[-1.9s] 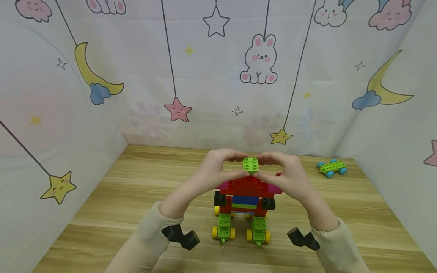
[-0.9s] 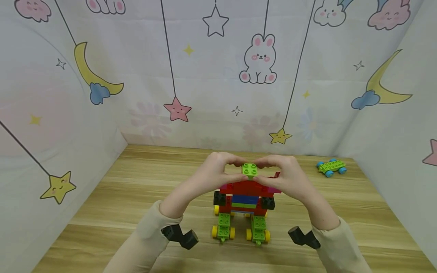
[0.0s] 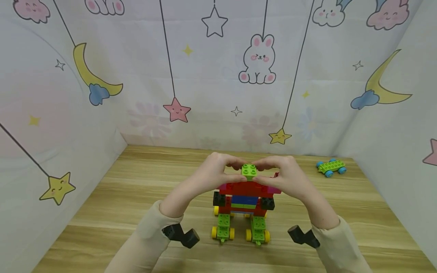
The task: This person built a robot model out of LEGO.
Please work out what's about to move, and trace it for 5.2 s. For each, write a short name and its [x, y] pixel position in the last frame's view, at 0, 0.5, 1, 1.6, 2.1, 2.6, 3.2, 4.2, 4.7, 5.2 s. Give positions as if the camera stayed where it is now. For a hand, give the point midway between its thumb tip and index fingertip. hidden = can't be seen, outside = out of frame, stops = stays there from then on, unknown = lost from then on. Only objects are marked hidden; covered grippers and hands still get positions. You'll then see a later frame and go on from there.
right hand: [249, 172] [249, 172] [249, 172] [249, 172] [249, 172] [258, 164] [293, 147] [323, 154] [324, 163] [321, 164]

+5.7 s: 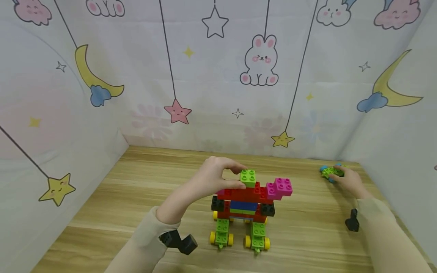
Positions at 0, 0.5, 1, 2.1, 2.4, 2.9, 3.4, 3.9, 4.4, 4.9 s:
green brick car base with blue wheels: [333, 173] [332, 174] [331, 176] [330, 176] [329, 176] [329, 179] [322, 187] [311, 193] [306, 199] [306, 200]
right hand: [326, 170] [327, 171] [327, 173] [327, 175] [326, 175] [322, 177] [314, 182] [303, 189] [298, 195] [297, 199]

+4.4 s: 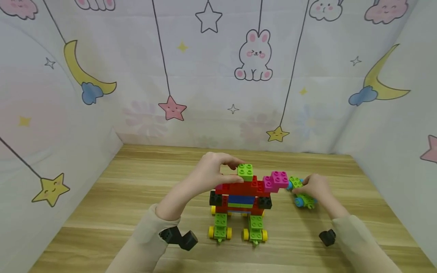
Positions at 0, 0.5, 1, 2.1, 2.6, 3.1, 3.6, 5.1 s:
right hand: [293, 188] [293, 192] [293, 179] [292, 192] [291, 193] [288, 193] [286, 190] [288, 189]

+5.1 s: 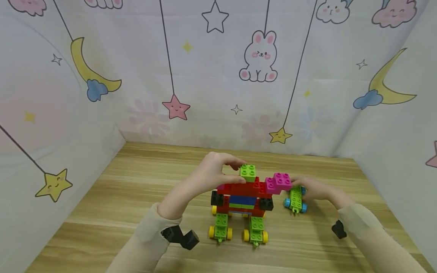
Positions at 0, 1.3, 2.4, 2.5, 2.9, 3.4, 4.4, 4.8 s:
green brick car base with blue wheels: [296, 198] [291, 197] [296, 189] [296, 185] [300, 162] [289, 146] [256, 157] [251, 163]
left hand: [242, 172] [242, 172] [243, 172] [243, 172] [243, 172] [242, 166] [237, 149] [235, 158]
right hand: [290, 191] [286, 194] [287, 187] [288, 184] [293, 163] [283, 147] [250, 158] [244, 163]

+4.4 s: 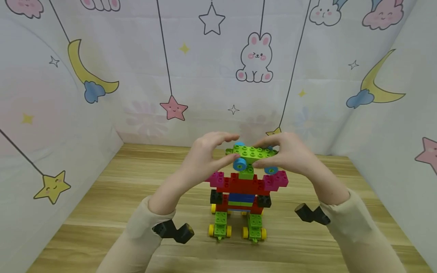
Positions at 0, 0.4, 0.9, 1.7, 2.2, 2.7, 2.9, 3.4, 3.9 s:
green brick car base with blue wheels: [254, 155] [248, 161] [246, 163] [246, 163] [247, 164] [247, 163] [247, 163] [247, 164] hidden
left hand: [235, 148] [234, 156] [232, 158] [231, 159] stops
right hand: [248, 157] [242, 162] [240, 163] stops

